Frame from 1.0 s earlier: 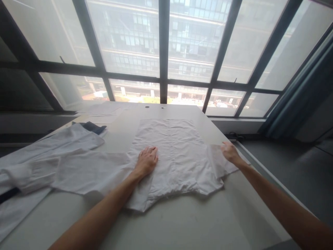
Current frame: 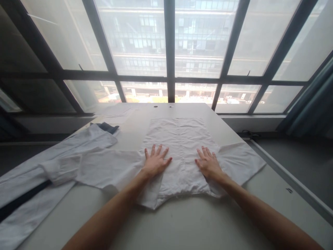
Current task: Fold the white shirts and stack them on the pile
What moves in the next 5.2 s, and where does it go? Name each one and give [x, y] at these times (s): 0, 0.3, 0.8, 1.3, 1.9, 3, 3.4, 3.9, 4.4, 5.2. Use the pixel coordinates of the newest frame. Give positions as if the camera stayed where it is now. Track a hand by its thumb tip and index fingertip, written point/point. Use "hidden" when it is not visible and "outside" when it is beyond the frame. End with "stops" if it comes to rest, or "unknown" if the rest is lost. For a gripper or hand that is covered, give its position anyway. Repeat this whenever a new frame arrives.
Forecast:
left hand: [171, 158]/[168, 149] [169, 155]/[167, 146] [171, 171]/[170, 167] [165, 195]/[185, 182] [185, 178]/[189, 169] [183, 179]/[188, 166] stops
right hand: [196, 160]/[197, 151] [198, 156]/[199, 148] [197, 167]/[195, 163] [210, 177]/[197, 182] [200, 179]/[188, 187] [206, 154]/[201, 154] [206, 155]/[203, 153] [209, 153]/[207, 150] [214, 153]/[210, 149] [212, 149]/[207, 147]

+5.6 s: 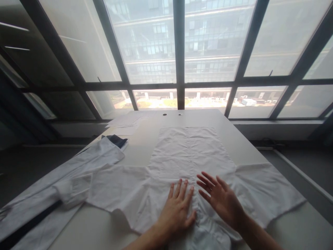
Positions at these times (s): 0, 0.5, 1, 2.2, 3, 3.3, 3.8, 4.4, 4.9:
left hand: [194, 212]/[194, 187] [194, 213]/[194, 188] [194, 210]/[194, 187] [178, 176]/[187, 175] [182, 180]/[189, 176] [173, 176]/[177, 172] [172, 176]/[175, 170] [187, 198]/[192, 186] [178, 209]/[183, 202]
right hand: [215, 176]/[205, 172] [241, 155]/[234, 149] [222, 178]/[211, 176] [246, 175]/[234, 169] [247, 176]/[229, 170] [246, 177]/[229, 171] [243, 176]/[228, 172] stops

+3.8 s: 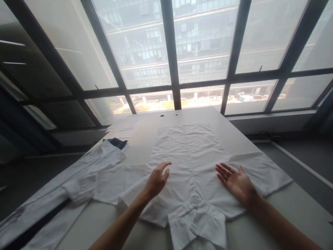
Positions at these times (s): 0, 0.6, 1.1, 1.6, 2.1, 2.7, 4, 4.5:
left hand: [170, 169]/[173, 164] [185, 187]/[189, 176] [177, 197]/[182, 191] [179, 210]/[186, 190] unknown
right hand: [237, 165]/[222, 163] [237, 165]/[222, 162] [235, 166]/[222, 162] [232, 166]/[221, 167] [230, 166]/[220, 169] [229, 165]/[218, 165] [236, 166]/[227, 162] [203, 158]/[197, 155]

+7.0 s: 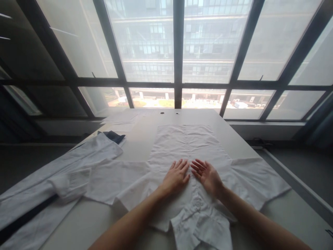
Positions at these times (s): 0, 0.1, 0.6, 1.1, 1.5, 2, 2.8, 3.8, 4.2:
left hand: [189, 175]/[190, 163] [190, 175]/[191, 164] [188, 175]/[190, 163] [189, 174]/[190, 163] [189, 175]/[190, 163] [189, 175]/[191, 163] [185, 171]/[188, 161] [171, 126]/[174, 127] [166, 122]/[167, 121]
right hand: [204, 160]/[198, 158] [216, 163]/[210, 160] [222, 181]/[215, 177] [244, 173]/[234, 167] [218, 176]/[209, 174] [222, 153]/[215, 149] [194, 152]/[190, 153] stops

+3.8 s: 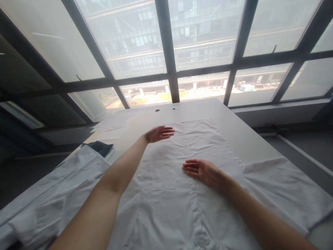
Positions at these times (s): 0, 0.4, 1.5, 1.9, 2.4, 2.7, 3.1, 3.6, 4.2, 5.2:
left hand: [164, 129]/[168, 128] [159, 123]/[160, 121] [173, 118]/[172, 113] [155, 131]/[157, 130] [177, 154]/[180, 147] [189, 176]/[186, 157] [189, 176]/[185, 158] [191, 177]/[186, 160] [189, 178]/[187, 161] [189, 178]/[188, 162]
right hand: [193, 161]/[188, 161] [193, 161]/[188, 161] [193, 160]/[187, 161] [193, 161]/[187, 162] [194, 161]/[187, 161] [194, 162]/[189, 162] [194, 160]/[187, 161] [220, 118]/[213, 116] [220, 110]/[210, 109] [186, 124]/[182, 133]

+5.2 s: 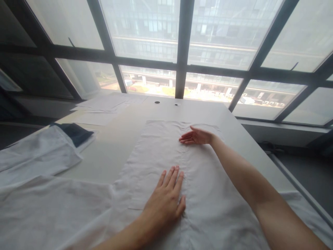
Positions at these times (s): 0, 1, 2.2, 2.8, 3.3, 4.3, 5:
white shirt: [183, 192] [183, 192] [183, 192] [181, 182] [184, 191] [182, 182] [182, 192]
right hand: [189, 127]/[183, 137] [260, 140]/[248, 137] [285, 239]/[275, 212] [318, 234]/[327, 237] outside [300, 227]/[296, 216] outside

